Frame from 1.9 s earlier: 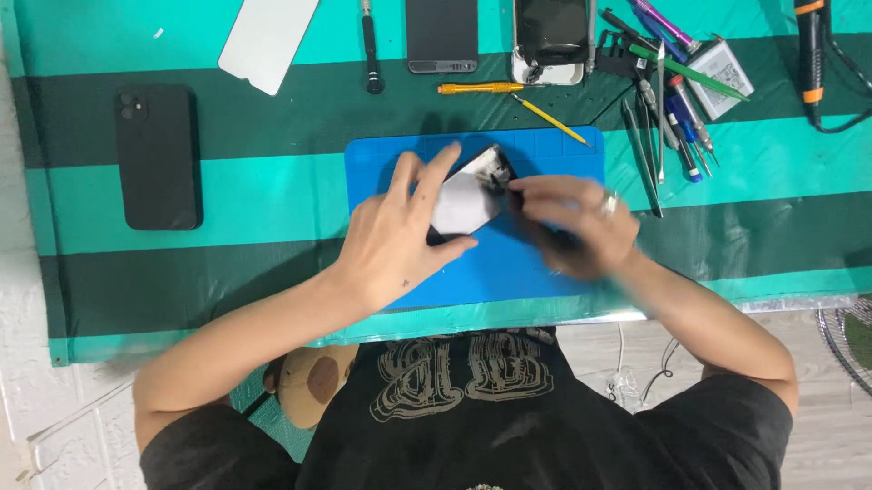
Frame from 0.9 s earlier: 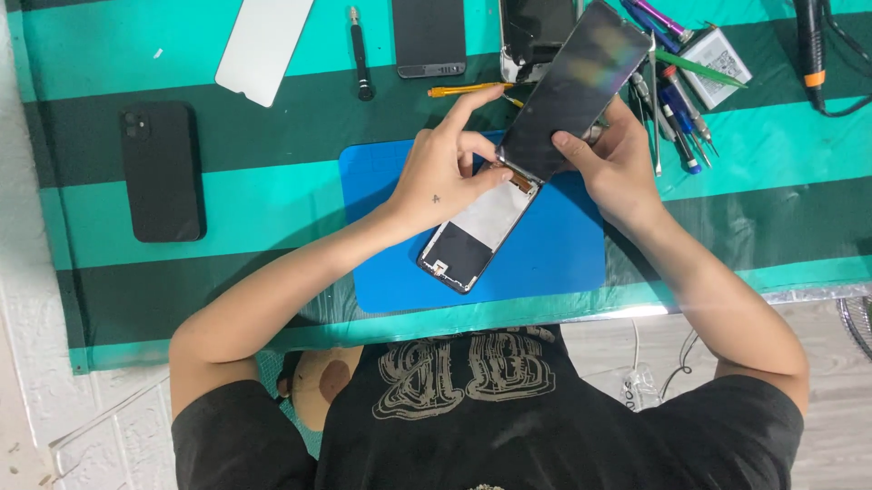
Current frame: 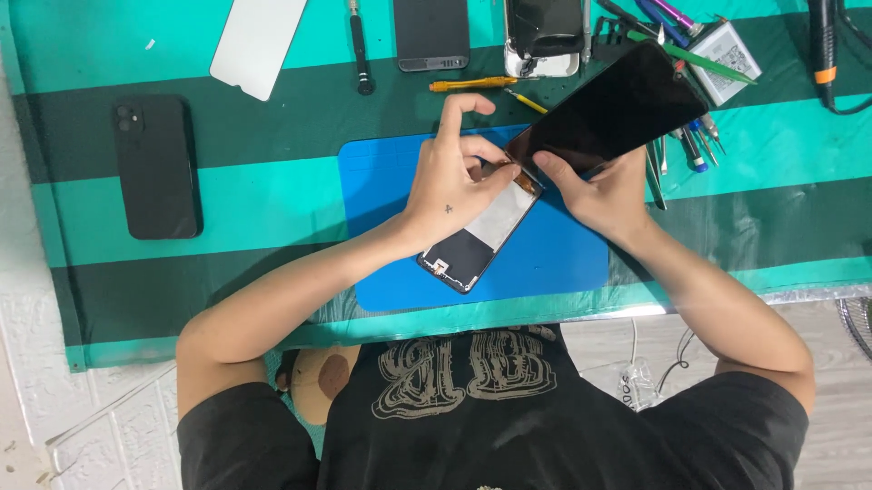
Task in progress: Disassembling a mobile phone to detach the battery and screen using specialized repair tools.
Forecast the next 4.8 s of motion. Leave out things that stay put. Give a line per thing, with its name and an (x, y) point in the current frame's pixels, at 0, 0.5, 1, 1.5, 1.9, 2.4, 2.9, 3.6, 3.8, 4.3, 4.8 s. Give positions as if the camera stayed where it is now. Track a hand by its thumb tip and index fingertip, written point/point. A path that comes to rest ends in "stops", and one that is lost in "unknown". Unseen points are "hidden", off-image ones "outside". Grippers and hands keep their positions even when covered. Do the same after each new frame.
black phone with glossy screen: (608, 113) (610, 110) (612, 103) (599, 107) (608, 113) (602, 96) (606, 108) (636, 86) (639, 83) (643, 81) (676, 100)
left hand: (515, 168)/(495, 111) (511, 168)/(494, 122) (526, 174)/(485, 70) (527, 174)/(503, 81) (528, 174)/(501, 89) (539, 180)/(486, 66) (533, 176)/(502, 78) (539, 176)/(515, 78) (539, 170)/(520, 79) (542, 190)/(523, 84) (537, 193)/(548, 162)
right hand: (542, 150)/(555, 126) (544, 143)/(557, 119) (544, 144)/(553, 136) (535, 155)/(544, 150) (540, 147)/(554, 169) (549, 143)/(558, 156) (548, 145)/(567, 174) (571, 128)/(579, 143) (573, 125)/(587, 147) (581, 116)/(604, 146) (596, 135)/(603, 119)

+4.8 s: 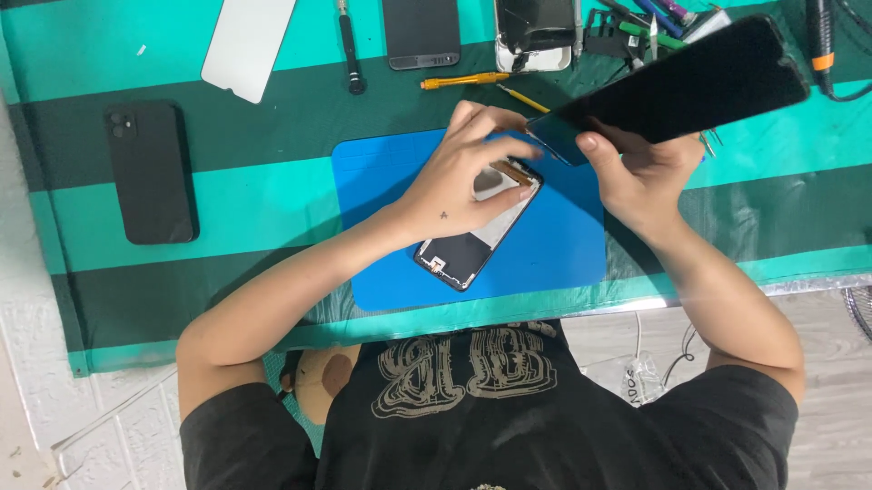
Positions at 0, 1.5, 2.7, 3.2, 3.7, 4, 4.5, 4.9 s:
black phone with glossy screen: (668, 93) (606, 87) (601, 88) (588, 93) (582, 94) (584, 94) (584, 95) (602, 87)
left hand: (530, 190)/(540, 158) (526, 160)/(535, 157) (521, 164)/(533, 161) (518, 169)/(521, 165) (523, 176)/(533, 181) (533, 182)/(544, 190) (516, 166)/(525, 178) (511, 165)/(521, 171)
right hand: (588, 130)/(594, 114) (552, 138)/(548, 134) (551, 136)/(548, 139) (549, 140)/(545, 138) (542, 143)/(536, 138) (550, 141)/(547, 136) (541, 146)/(536, 138) (559, 132)/(554, 134)

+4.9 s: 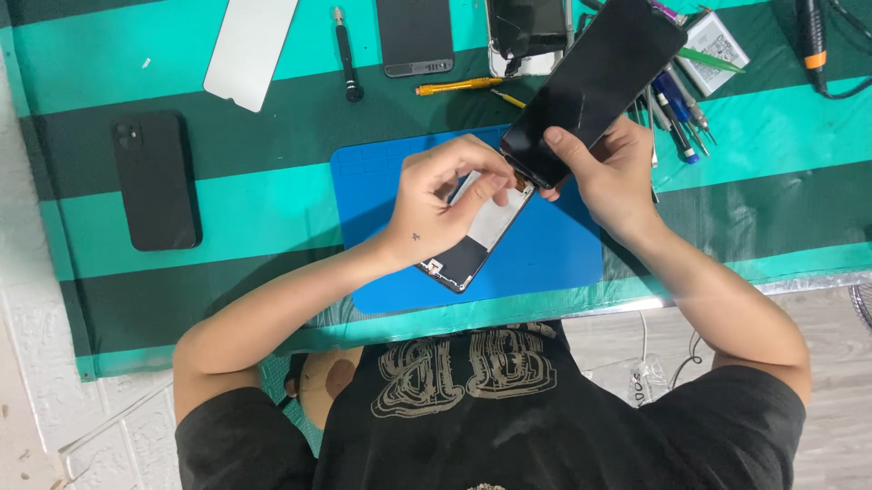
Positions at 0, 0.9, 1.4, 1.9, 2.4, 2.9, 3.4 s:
black phone with glossy screen: (594, 90) (596, 90) (604, 86) (607, 88) (606, 104) (597, 113) (607, 108)
left hand: (504, 167)/(514, 173) (493, 152)/(511, 153) (455, 113)/(464, 121) (445, 94)/(451, 85) (510, 175)/(514, 175) stops
right hand: (554, 135)/(549, 137) (547, 139)/(543, 145) (558, 129)/(558, 138) (566, 135)/(564, 145) (553, 153)/(556, 133) (547, 165)/(549, 141) (553, 160)/(561, 135)

